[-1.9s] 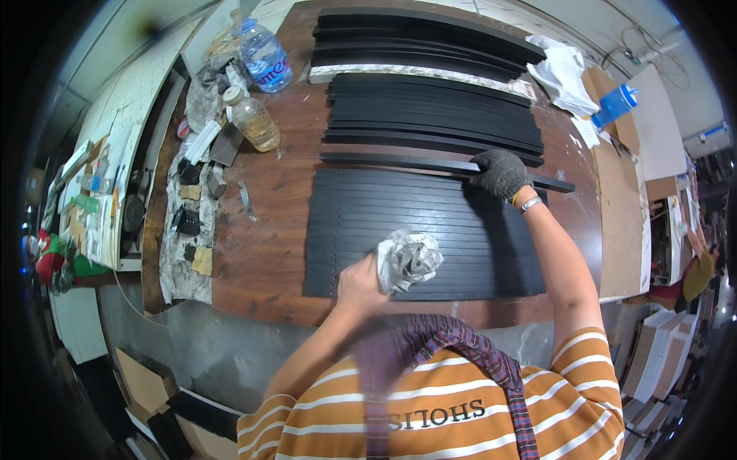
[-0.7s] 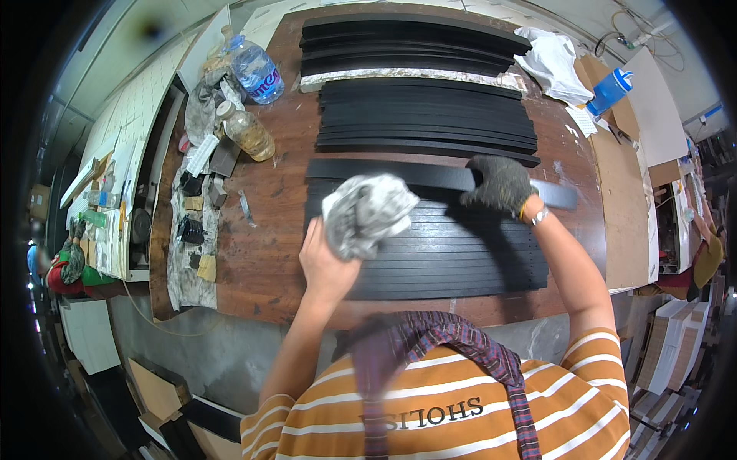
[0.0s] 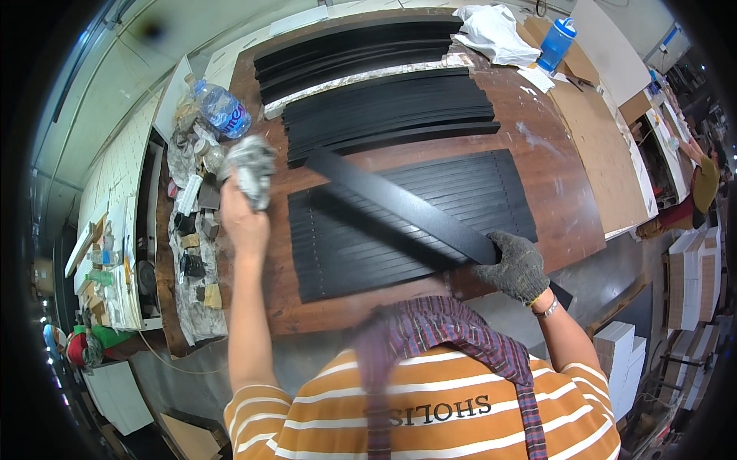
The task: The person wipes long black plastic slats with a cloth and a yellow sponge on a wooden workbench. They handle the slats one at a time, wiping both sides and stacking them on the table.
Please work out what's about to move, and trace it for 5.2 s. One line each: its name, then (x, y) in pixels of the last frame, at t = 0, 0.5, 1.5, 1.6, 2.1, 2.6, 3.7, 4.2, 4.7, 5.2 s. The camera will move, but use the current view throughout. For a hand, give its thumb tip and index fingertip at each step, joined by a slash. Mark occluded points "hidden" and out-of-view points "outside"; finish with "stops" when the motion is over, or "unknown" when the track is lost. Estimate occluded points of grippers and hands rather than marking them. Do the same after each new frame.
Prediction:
stained white cloth: (250, 170) (255, 181) (297, 216) (380, 248) (295, 203) (296, 205) (305, 121) (366, 251) (354, 224) (276, 123)
long black plastic slat: (432, 222) (406, 257) (403, 254) (401, 272) (403, 276) (404, 278) (451, 157) (550, 149) (517, 167) (402, 242)
left hand: (265, 190)/(250, 172) (257, 176)/(252, 174) (298, 240)/(288, 222) (355, 254)/(339, 222) (297, 225)/(280, 197) (299, 229)/(292, 200) (302, 150)/(290, 123) (354, 257)/(365, 236) (354, 239)/(357, 216) (274, 145)/(258, 126)
right hand: (473, 270)/(484, 241) (462, 319)/(476, 297) (456, 317)/(473, 295) (457, 318)/(473, 297) (460, 321)/(475, 302) (466, 322)/(477, 302) (465, 228)/(452, 206) (590, 120)/(538, 98) (550, 127)/(490, 131) (443, 279)/(425, 274)

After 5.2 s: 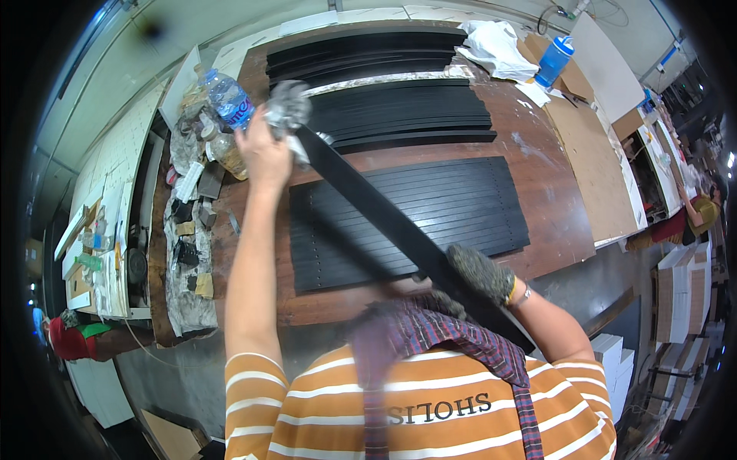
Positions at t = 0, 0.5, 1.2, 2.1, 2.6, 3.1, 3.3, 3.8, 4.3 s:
stained white cloth: (288, 113) (404, 232) (282, 189) (291, 250) (291, 250) (291, 250) (291, 250) (291, 250) (354, 190)
yellow sponge: (204, 285) (204, 285) (204, 285) (207, 284) (249, 191) (245, 204) (236, 215) (210, 280) (210, 280)
long black plastic slat: (403, 232) (385, 220) (366, 242) (384, 226) (380, 253) (386, 248) (388, 249) (401, 221) (415, 230)
left hand: (282, 135)/(269, 115) (372, 244)/(378, 233) (273, 183)/(278, 178) (217, 290)/(202, 282) (260, 229)/(258, 194) (253, 240)/(256, 205) (241, 244)/(241, 218) (261, 259)/(242, 236) (337, 233)/(338, 210)
right hand: (441, 272)/(422, 267) (430, 291)/(416, 279) (422, 300)/(416, 295) (440, 288)/(440, 277) (437, 303)/(442, 287) (435, 304)/(443, 292) (436, 304)/(445, 291) (435, 298)/(440, 271) (446, 273)/(433, 277)

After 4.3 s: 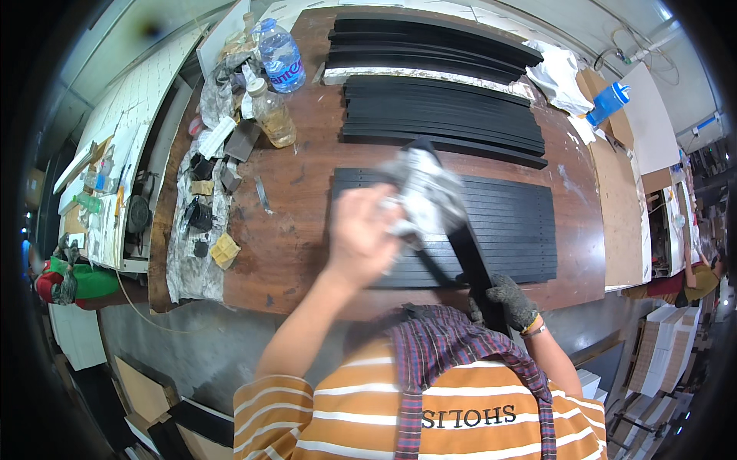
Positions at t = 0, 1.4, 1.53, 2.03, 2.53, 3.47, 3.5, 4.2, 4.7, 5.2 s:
stained white cloth: (424, 195) (309, 215) (310, 216) (335, 192) (320, 169) (528, 178) (530, 174) (402, 142) (433, 235) (443, 251)
long black plastic slat: (466, 247) (444, 153) stops
long black plastic slat: (442, 176) (442, 176) (442, 176) (454, 178) (485, 233) (513, 121) (525, 114) (571, 232) (563, 247) (593, 203)
left hand: (388, 234)/(397, 211) (305, 232)/(297, 214) (303, 232)/(295, 214) (323, 210)/(321, 192) (316, 140)/(310, 120) (538, 173)/(529, 143) (540, 173)/(533, 144) (415, 187)/(405, 142) (401, 240)/(430, 211) (416, 254)/(431, 226)
right hand: (487, 296)/(469, 295) (463, 176)/(466, 169) (468, 187)/(471, 182) (466, 191)/(474, 173) (515, 275)/(526, 249) (496, 249)/(517, 210) (520, 237)/(536, 203) (667, 248)/(655, 237) (659, 249)/(647, 236) (601, 175)/(589, 164)

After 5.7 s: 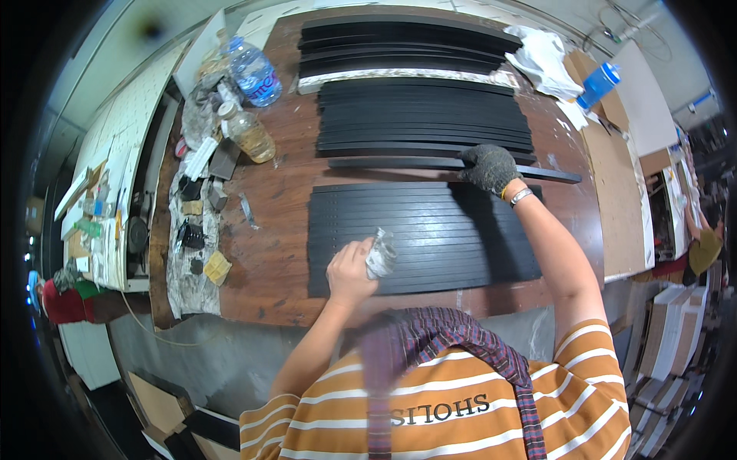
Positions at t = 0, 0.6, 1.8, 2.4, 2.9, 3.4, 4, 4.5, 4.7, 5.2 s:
stained white cloth: (380, 254) (409, 173) (245, 217) (272, 240) (353, 195) (260, 161) (277, 161) (299, 166) (347, 210) (521, 176)
long black plastic slat: (451, 164) (474, 100) (440, 163) (433, 155) (433, 155) (433, 155) (433, 155) (433, 155) (433, 155) hidden
long black plastic slat: (424, 185) (424, 185) (424, 185) (424, 185) (439, 185) (473, 229) (442, 260) (426, 270) (423, 254) (603, 212)
left hand: (373, 262)/(373, 240) (425, 204)/(405, 159) (244, 225)/(240, 215) (273, 250)/(268, 236) (355, 215)/(352, 185) (276, 175)/(275, 154) (284, 151)/(282, 147) (303, 160)/(302, 150) (356, 199)/(357, 188) (473, 193)/(477, 175)
right hand: (460, 174)/(462, 157) (517, 150)/(522, 137) (453, 175)/(453, 161) (458, 188)/(463, 187) (457, 199)/(468, 183) (496, 266)/(506, 244) (478, 312)/(495, 292) (462, 332)/(478, 318) (459, 322)/(477, 306) (597, 190)/(587, 164)

